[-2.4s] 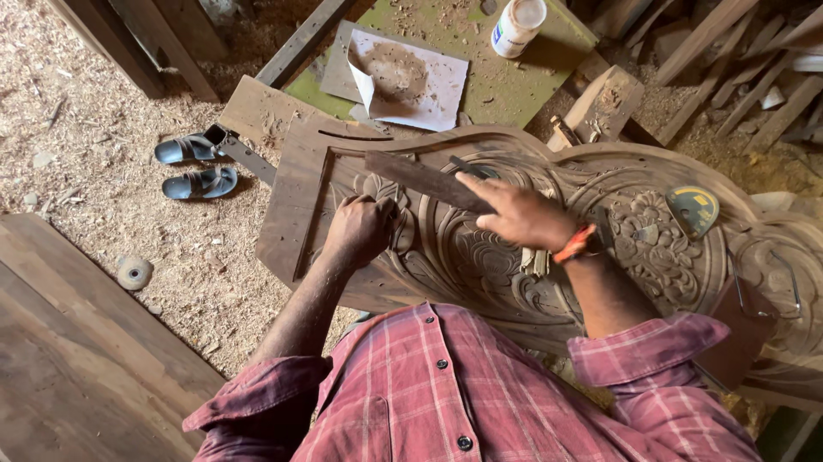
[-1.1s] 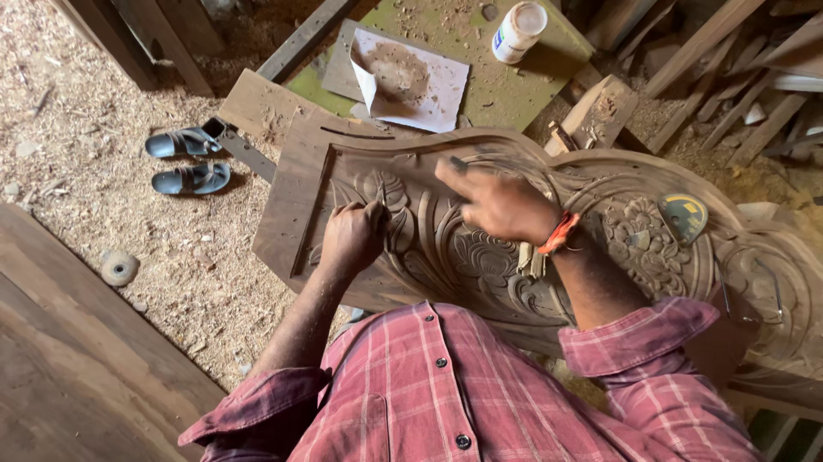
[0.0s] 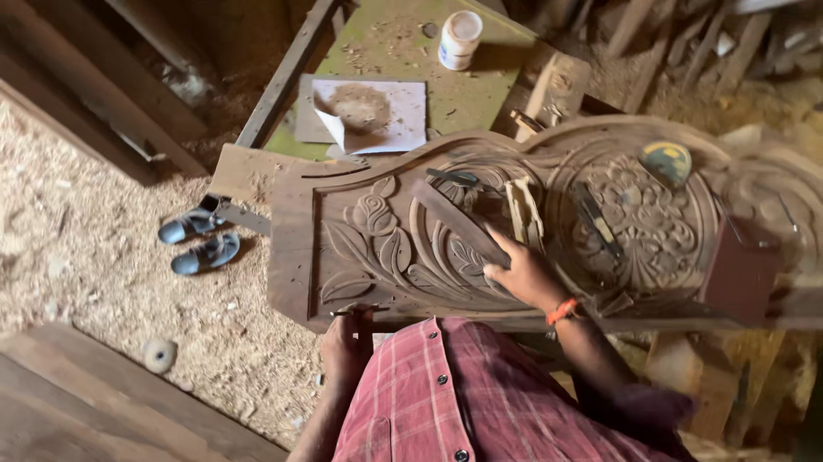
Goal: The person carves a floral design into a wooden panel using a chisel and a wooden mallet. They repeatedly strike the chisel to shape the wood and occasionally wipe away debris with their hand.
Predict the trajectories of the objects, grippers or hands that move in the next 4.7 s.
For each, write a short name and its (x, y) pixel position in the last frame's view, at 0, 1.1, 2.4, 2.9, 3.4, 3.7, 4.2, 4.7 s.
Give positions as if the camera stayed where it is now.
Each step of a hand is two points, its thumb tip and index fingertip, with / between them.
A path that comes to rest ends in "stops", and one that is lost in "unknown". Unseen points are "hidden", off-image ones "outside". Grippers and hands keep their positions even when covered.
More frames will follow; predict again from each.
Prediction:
dark wooden mallet bar: (465, 231) (491, 251) (502, 265) stops
thin metal chisel: (359, 311) (339, 303) (359, 246) (346, 256) stops
small yellow and black sanding disc piece: hidden hidden hidden (488, 262) (419, 276) (412, 271) (399, 266) (405, 268)
left hand: (370, 312)/(364, 307) (356, 315)/(354, 307) (345, 265)/(348, 248) (357, 278)/(348, 266) (360, 311)/(361, 299) (359, 318)/(366, 298) (363, 310)/(367, 294) (363, 311)/(369, 295)
right hand: (488, 271)/(491, 225) (489, 272)/(503, 243) (554, 260)/(566, 241) (493, 271)/(491, 267) (420, 277)/(422, 264) (404, 269)/(416, 265) (392, 264)/(400, 265) (404, 277)/(404, 258)

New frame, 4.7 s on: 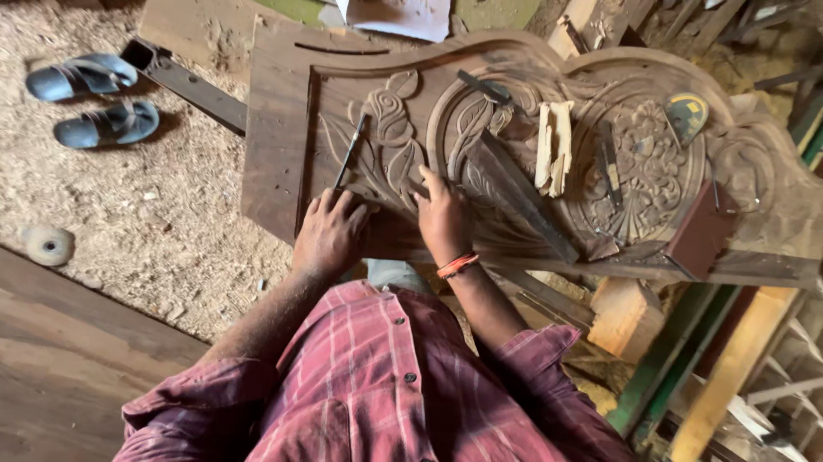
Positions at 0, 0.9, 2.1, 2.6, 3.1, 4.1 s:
small yellow and black sanding disc piece: (420, 184) (426, 149) (412, 181) (424, 171) (422, 135) (417, 148)
right hand: (416, 193)/(421, 171) (419, 146)/(432, 154) (411, 172)/(420, 171) (415, 170)/(427, 183) (418, 138)/(431, 139) (412, 166)/(421, 162)

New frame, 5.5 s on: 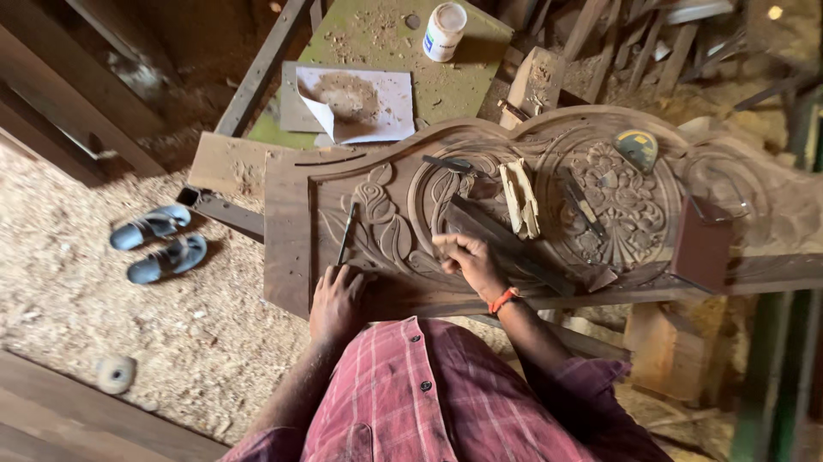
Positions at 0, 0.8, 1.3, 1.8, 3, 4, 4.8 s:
small yellow and black sanding disc piece: (444, 250) (407, 233) (403, 250) (397, 224) hidden (453, 247) (453, 247)
folded reddish-brown sandpaper scrap: (601, 277) (601, 277) (601, 277) (601, 277) (601, 277) (579, 285) (444, 270)
left hand: (366, 296)/(367, 275) (357, 287)/(364, 271) (359, 283)/(362, 268) (359, 284)/(363, 269) (342, 286)/(350, 273) (355, 291)/(360, 276) (350, 296)/(357, 276)
right hand: (442, 244)/(433, 240) (401, 245)/(394, 241) (404, 255)/(395, 248) (407, 247)/(396, 237) (473, 226)/(470, 220) (586, 293)/(578, 276) (446, 266)/(451, 268)

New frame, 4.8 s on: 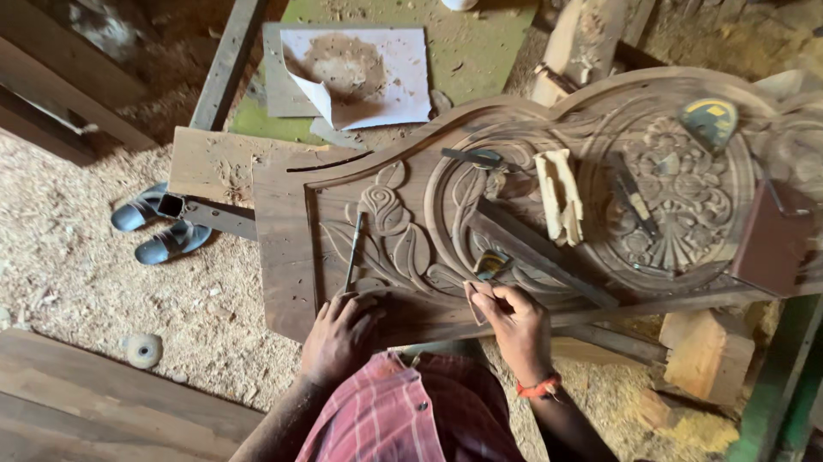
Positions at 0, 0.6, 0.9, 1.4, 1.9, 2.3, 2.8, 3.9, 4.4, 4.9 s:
folded reddish-brown sandpaper scrap: (477, 302) (418, 272) (417, 271) (417, 244) (416, 254) (416, 255) (417, 310) (409, 251) (409, 236) (403, 271)
left hand: (374, 328)/(380, 307) (372, 331)/(380, 312) (370, 331)/(379, 312) (370, 325)/(374, 290) (400, 317)/(397, 278) (395, 307)/(394, 276) (416, 326)/(419, 318) (400, 288)/(398, 244) (399, 272)/(393, 239) (393, 296)/(396, 253)
right hand: (480, 295)/(485, 294) (412, 261)/(425, 270) (412, 258)/(425, 267) (412, 251)/(425, 253) (415, 245)/(431, 260) (421, 240)/(423, 248) (432, 313)/(429, 298) (521, 268)/(539, 245) stops

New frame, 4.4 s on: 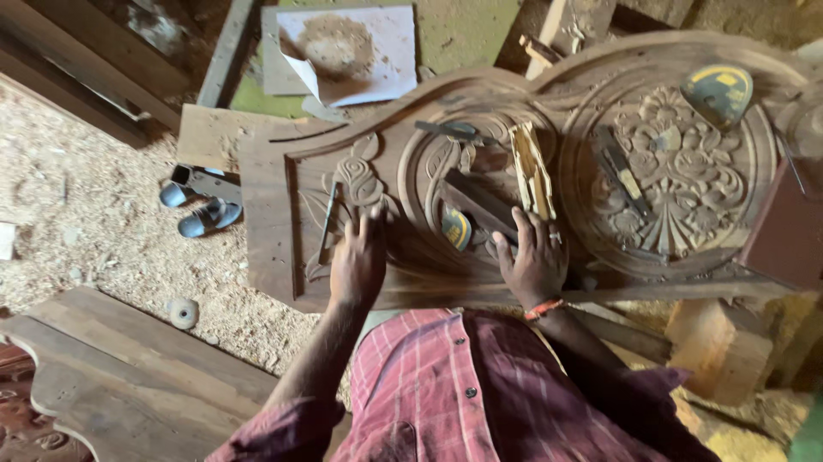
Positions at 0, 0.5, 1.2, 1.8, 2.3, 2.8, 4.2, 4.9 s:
folded reddish-brown sandpaper scrap: (378, 209) (372, 244) (381, 237) (387, 216) (393, 227) (391, 192) (387, 238) (393, 249)
left hand: (376, 246)/(369, 214) (370, 269)/(369, 227) (382, 257)/(379, 223) (389, 244)/(387, 216) (394, 247)/(392, 219) (393, 230)/(390, 207) (382, 257)/(393, 228) (388, 264)/(393, 232)

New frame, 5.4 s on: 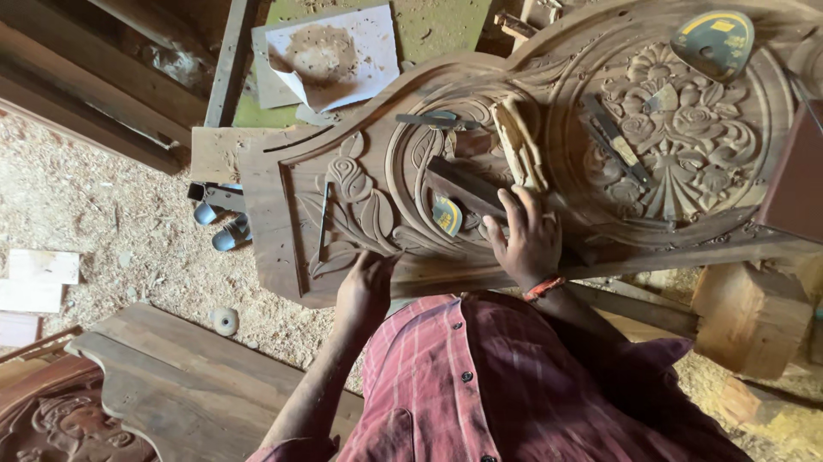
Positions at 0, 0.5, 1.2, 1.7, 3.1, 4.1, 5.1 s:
left hand: (388, 275)/(398, 260) (381, 275)/(384, 251) (389, 275)/(405, 250) (416, 272)/(433, 259) (433, 282)/(447, 266) (461, 277)/(471, 259) (386, 255)/(389, 253)
right hand: (487, 222)/(503, 195) (484, 229)/(483, 216) (484, 228)/(482, 217) (487, 229)/(487, 216) (528, 239)/(534, 215) (536, 235)/(537, 213) (431, 279)/(427, 253)

